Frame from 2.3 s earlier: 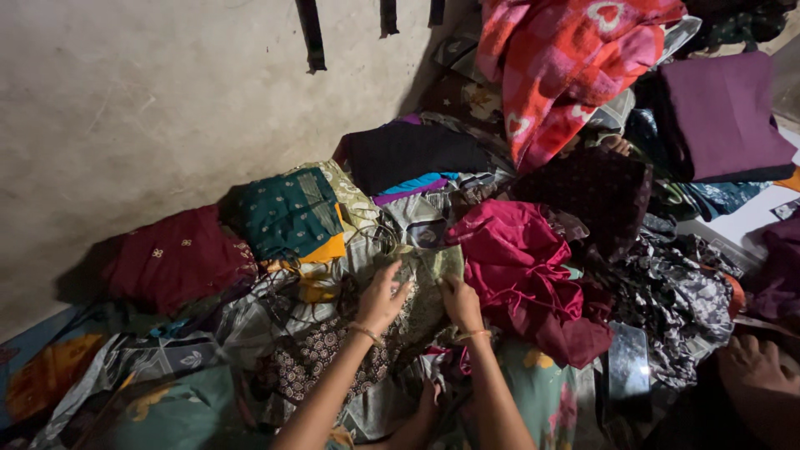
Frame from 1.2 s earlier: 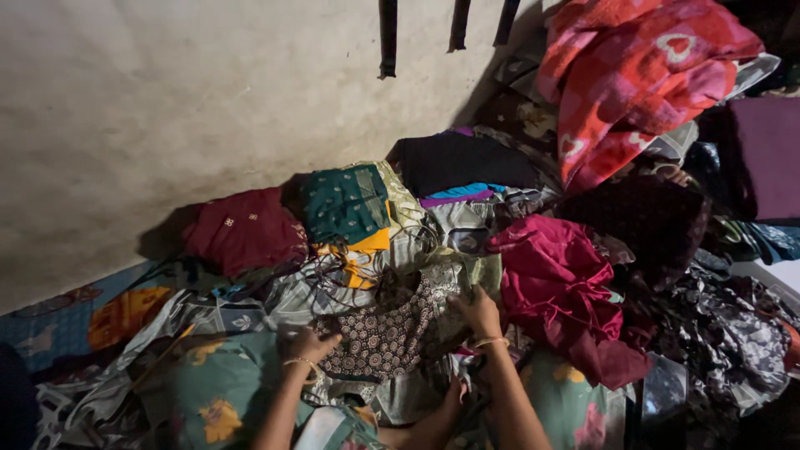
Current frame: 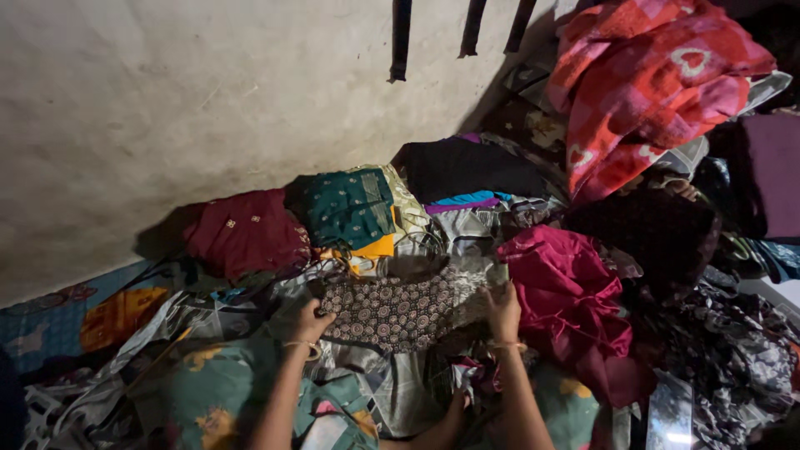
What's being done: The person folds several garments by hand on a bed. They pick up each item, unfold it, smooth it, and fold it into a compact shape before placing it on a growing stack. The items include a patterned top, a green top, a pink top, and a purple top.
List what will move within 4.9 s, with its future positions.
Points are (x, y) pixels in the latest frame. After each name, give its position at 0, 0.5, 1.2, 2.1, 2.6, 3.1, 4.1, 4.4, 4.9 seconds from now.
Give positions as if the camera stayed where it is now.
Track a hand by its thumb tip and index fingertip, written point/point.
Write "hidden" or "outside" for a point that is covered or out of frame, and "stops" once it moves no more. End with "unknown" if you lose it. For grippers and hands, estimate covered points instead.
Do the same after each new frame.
brown patterned blouse with silver brocade: (400, 310) (410, 303) (445, 293) (448, 286) (444, 271) (363, 251) (232, 215) stops
olive green blouse with strings: (481, 269) (481, 269) (481, 269) (481, 269) (481, 269) (481, 269) (378, 263) (377, 265) (408, 273)
left hand: (336, 315)/(320, 304) (339, 319)/(314, 287) (400, 314)/(409, 286) (464, 319)/(472, 284) (448, 301)/(442, 287) (330, 226)/(331, 246) (222, 235)/(171, 234) (261, 233)/(239, 213) (372, 296)/(368, 267)
right hand: (483, 287)/(499, 281) (369, 366)/(388, 298) (435, 311)/(416, 305) (481, 296)/(516, 284) (471, 291)/(482, 267) (463, 288)/(462, 280) (459, 288)/(455, 283) (453, 290)/(451, 285) (458, 293)/(463, 283)

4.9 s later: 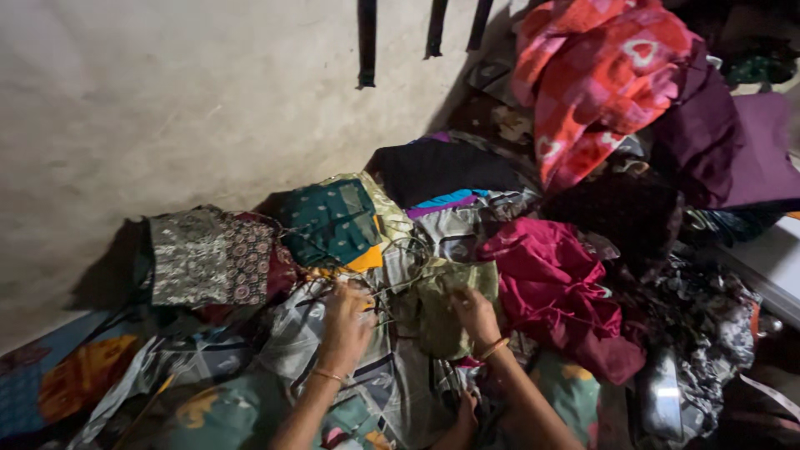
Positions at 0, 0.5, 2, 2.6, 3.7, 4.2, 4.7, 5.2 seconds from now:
olive green blouse with strings: (452, 304) (496, 288) (485, 297) (472, 300) (470, 297) (465, 298) (463, 289) (461, 289)
left hand: (373, 318)/(365, 289) (399, 334)/(396, 312) (359, 345)/(322, 300) (375, 341)/(363, 325) (464, 328)/(462, 291) (428, 319)/(413, 307) (419, 298)/(417, 297) (330, 313)/(316, 285)
right hand: (454, 299)/(456, 289) (481, 283)/(482, 272) (465, 291)/(466, 280) (456, 293)/(457, 285) (474, 291)/(476, 286) (429, 341)/(430, 298) (443, 322)/(443, 293) (451, 316)/(448, 294)

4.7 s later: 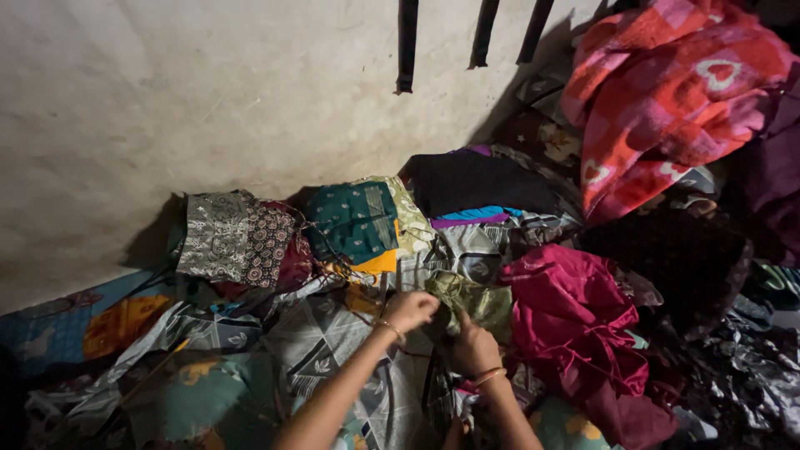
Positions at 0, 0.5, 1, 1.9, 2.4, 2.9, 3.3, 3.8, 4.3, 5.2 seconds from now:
olive green blouse with strings: (472, 306) (474, 305) (491, 282) (351, 210) (358, 216) stops
bright pink satin blouse: (575, 319) (575, 319) (575, 319) (575, 319) (575, 319) (545, 303) (476, 316) (403, 349) (406, 349) (387, 336)
left hand: (434, 306)/(433, 305) (344, 303)/(335, 274) (312, 317)/(312, 318) (325, 312)/(324, 309) (336, 319)/(327, 307) (334, 325)/(323, 303) (337, 317)/(325, 299) (349, 303)/(349, 291) (385, 350)/(392, 334) (347, 332)/(343, 292)
right hand: (454, 336)/(460, 307) (464, 332)/(465, 309) (501, 291)/(509, 276) (332, 267)/(339, 216) (347, 284)/(351, 243) (571, 322)/(584, 322) (433, 321)/(424, 303) (472, 322)/(476, 315) (436, 346)/(450, 316) (482, 330)/(488, 326)

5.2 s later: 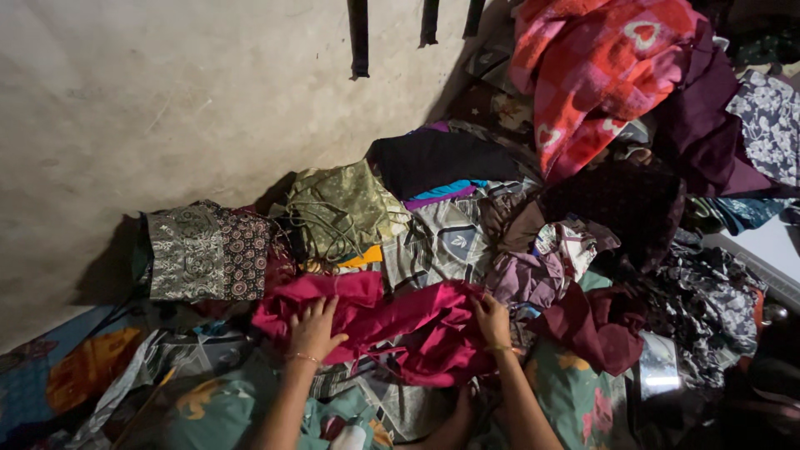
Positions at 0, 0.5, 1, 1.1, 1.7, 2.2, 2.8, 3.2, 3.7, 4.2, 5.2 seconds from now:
bright pink satin blouse: (388, 323) (394, 298) (378, 319) (375, 320) (401, 317) (409, 338) (388, 353) (386, 354) (384, 348) (348, 353) (365, 263)
left hand: (349, 327)/(337, 288) (234, 287)/(236, 288) (208, 293)/(211, 291) (218, 294)/(219, 292) (351, 326)/(349, 327) (346, 310)/(349, 300) (356, 320)/(357, 289) (343, 335)/(342, 308) (336, 304)/(329, 304) (242, 305)/(249, 305) (85, 179)/(93, 178)
right hand: (473, 297)/(477, 293) (550, 282)/(545, 281) (564, 262)/(572, 256) (530, 268)/(541, 258) (406, 336)/(400, 305) (407, 381)/(409, 358) (383, 313)/(391, 288) (419, 292)/(424, 290) (360, 331)/(365, 317) (417, 324)/(412, 301) (621, 202)/(624, 197)

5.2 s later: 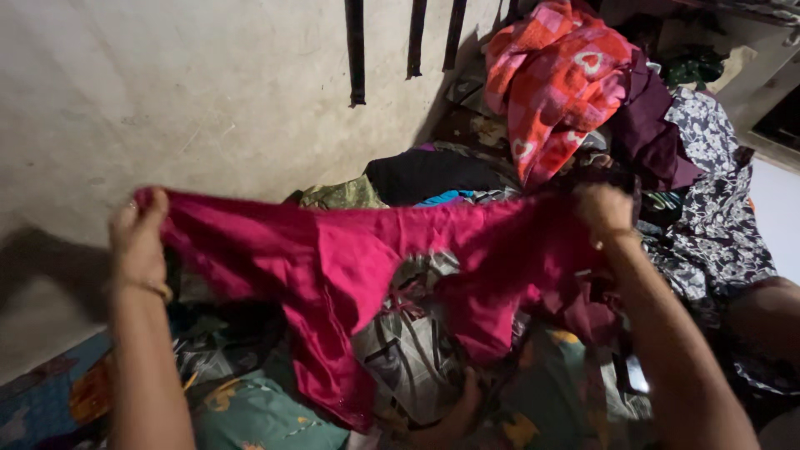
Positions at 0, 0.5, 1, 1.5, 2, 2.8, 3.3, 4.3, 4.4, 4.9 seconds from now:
bright pink satin blouse: (381, 250) (389, 212) (419, 338) (402, 332) (400, 326) (406, 322) (398, 331) (383, 331) (393, 330) (404, 316)
left hand: (149, 189)/(152, 190) (48, 291)/(64, 269) (228, 333)/(254, 343) (362, 307)/(371, 314) (424, 311)/(422, 312) (491, 293)/(486, 294) (511, 359)/(505, 352) (388, 288)/(386, 291) (376, 290)/(377, 292) (419, 276)/(406, 258)
right hand: (584, 196)/(586, 192) (706, 204)/(695, 204) (565, 313)/(545, 290) (467, 344)/(456, 333) (480, 308)/(484, 307) (477, 298)/(468, 300) (471, 306)/(462, 303) (440, 322)/(427, 310) (477, 297)/(465, 290) (587, 183)/(595, 180)

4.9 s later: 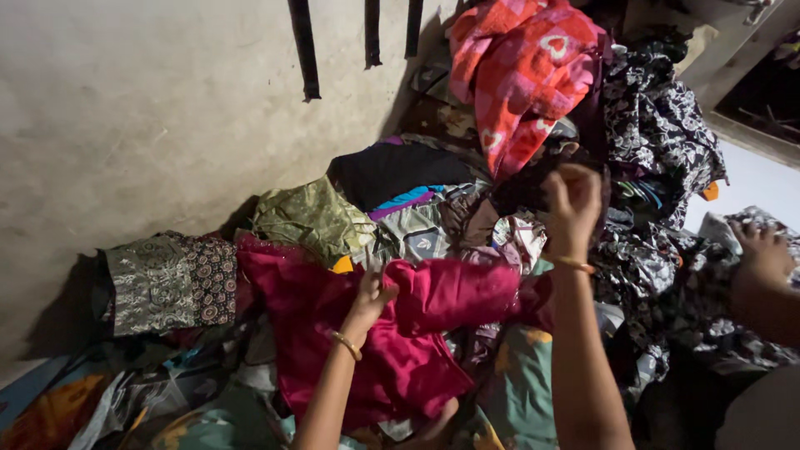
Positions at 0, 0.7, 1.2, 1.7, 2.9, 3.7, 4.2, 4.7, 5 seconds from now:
bright pink satin blouse: (372, 328) (372, 334) (380, 334) (384, 336) (383, 336) (387, 330) (408, 343) stops
left hand: (386, 284)/(373, 265) (306, 336)/(301, 327) (332, 327)/(327, 322) (339, 270)/(329, 270) (314, 377)/(281, 355) (324, 371)/(324, 343) (365, 379)/(358, 358) (368, 324)/(369, 317) (371, 314)/(365, 313)
right hand: (553, 183)/(561, 179) (489, 283)/(501, 276) (475, 263)/(480, 257) (438, 308)/(440, 304) (447, 338)/(471, 337) (493, 288)/(486, 271) (493, 315)/(500, 313) (394, 414)/(407, 390) (386, 413)/(402, 381)

